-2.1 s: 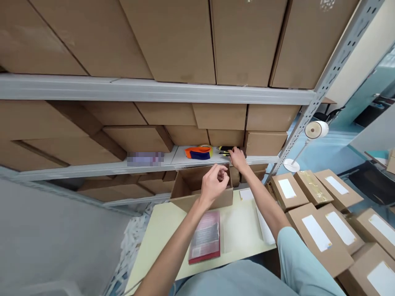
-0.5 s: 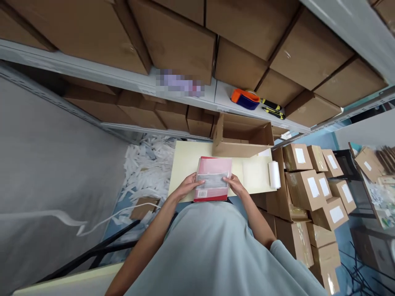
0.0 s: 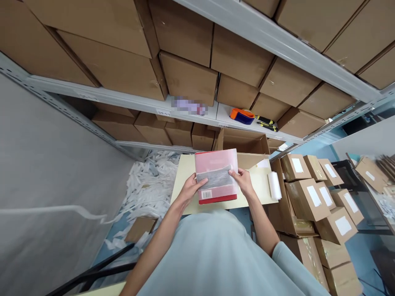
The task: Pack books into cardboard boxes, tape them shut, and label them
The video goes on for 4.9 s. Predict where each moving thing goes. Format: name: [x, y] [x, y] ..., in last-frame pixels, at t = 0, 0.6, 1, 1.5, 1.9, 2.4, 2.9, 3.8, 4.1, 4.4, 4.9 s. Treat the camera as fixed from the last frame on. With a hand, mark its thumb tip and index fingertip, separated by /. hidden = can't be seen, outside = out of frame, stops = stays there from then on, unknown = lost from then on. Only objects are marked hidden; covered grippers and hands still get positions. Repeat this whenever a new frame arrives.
red book in clear plastic wrap: [217, 175] [256, 165] [268, 152] [251, 142] [242, 148] [242, 147] [242, 147] [242, 147] [242, 147] hidden hidden
cardboard box with white label: [244, 146] [244, 146] [244, 146] [244, 146] [244, 146] [242, 147] [238, 150] [223, 166] stops
left hand: [208, 178]/[206, 173] [253, 163]/[252, 161] [261, 140]/[259, 141] [242, 138]/[242, 139] [234, 152]/[235, 151] [230, 140]/[227, 139] [212, 148]/[212, 151] [210, 168]/[194, 150] [206, 168]/[208, 151] [206, 169]/[208, 167] [205, 167]/[209, 170]
right hand: [229, 171]/[228, 171] [249, 163]/[246, 160] [267, 147]/[263, 144] [254, 142]/[252, 142] [245, 154]/[243, 153] [260, 144]/[258, 144] [263, 154]/[261, 157] [241, 170]/[252, 154] [246, 164]/[249, 152] [248, 166]/[245, 167] [244, 169]/[241, 168]

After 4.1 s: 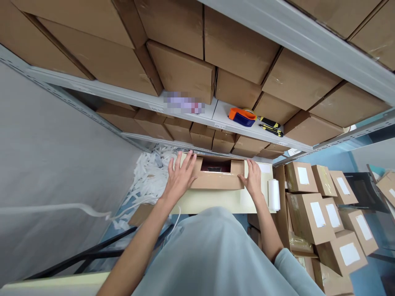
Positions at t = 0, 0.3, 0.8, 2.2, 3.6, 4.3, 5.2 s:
cardboard box with white label: [215, 173] [215, 171] [216, 174] [205, 173] stops
orange and blue tape dispenser: [242, 117] [242, 117] [242, 117] [233, 140] [220, 177] [225, 160] [227, 161]
left hand: [194, 173]/[198, 155] [195, 173]/[198, 171] [194, 172]/[199, 175] [220, 155]/[223, 152] [139, 172]/[143, 171] [160, 169]/[160, 171] [163, 168]/[164, 171]
right hand: [241, 172]/[245, 159] [243, 174]/[240, 174] [239, 176]/[236, 175] [226, 153]/[223, 147] [207, 191]/[214, 186] [213, 161]/[224, 165] [214, 162]/[225, 166]

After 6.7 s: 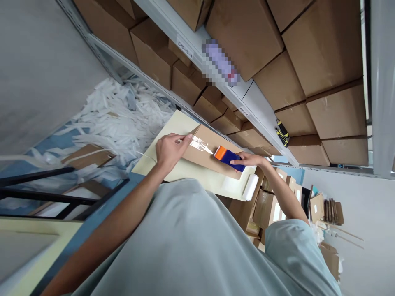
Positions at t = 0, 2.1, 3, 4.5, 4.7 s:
cardboard box with white label: [209, 150] [213, 152] [234, 165] [219, 154] [220, 154]
orange and blue tape dispenser: [228, 158] [246, 168] [262, 113] stops
left hand: [190, 137]/[187, 136] [200, 143]/[195, 133] [255, 132]/[259, 122] unknown
right hand: [228, 165]/[234, 168] [244, 174]/[243, 171] [269, 124]/[269, 118] [241, 167]/[240, 163] [242, 174]/[243, 169]

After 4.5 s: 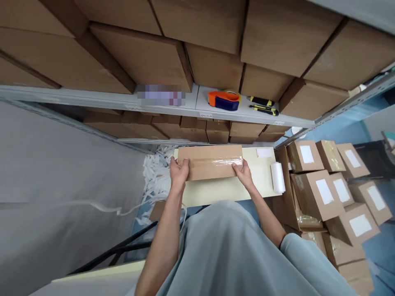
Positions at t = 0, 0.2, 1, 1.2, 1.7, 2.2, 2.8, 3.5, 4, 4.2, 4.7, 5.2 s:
cardboard box with white label: [210, 162] [212, 161] [208, 168] [203, 168] stops
orange and blue tape dispenser: [224, 100] [224, 100] [224, 100] [224, 100] [220, 98] [222, 100] [257, 179] [275, 207] [260, 210] [252, 212] [252, 199] [254, 181]

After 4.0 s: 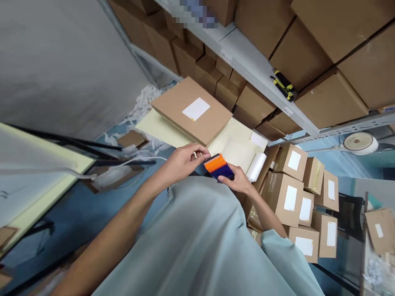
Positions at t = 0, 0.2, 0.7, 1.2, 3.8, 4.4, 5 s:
cardboard box with white label: [193, 111] [193, 111] [193, 111] [193, 111] hidden [183, 115] [184, 120]
orange and blue tape dispenser: [218, 167] [210, 170] [218, 166] [230, 158] [235, 144] [223, 151] [247, 149]
left hand: [210, 155]/[208, 158] [200, 159]/[199, 160] [189, 154]/[190, 155] [186, 145]/[186, 146] unknown
right hand: [216, 177]/[216, 172] [208, 179]/[211, 175] [217, 173]/[225, 171] [227, 165]/[235, 161] [234, 149]/[236, 145] [226, 157]/[223, 155] [244, 154]/[246, 152]

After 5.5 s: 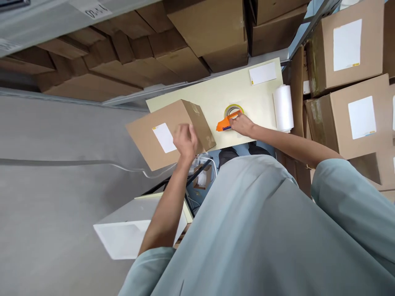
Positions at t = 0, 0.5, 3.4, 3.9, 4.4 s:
cardboard box with white label: [171, 135] [170, 134] [164, 126] [162, 125] [136, 130]
orange and blue tape dispenser: [230, 120] [229, 132] hidden [230, 103] outside
left hand: [192, 124]/[193, 125] [198, 116]/[198, 108] [183, 93]/[186, 90] [191, 100]/[174, 84] [144, 57]/[117, 24]
right hand: [236, 123]/[231, 120] [234, 136]/[230, 135] unknown

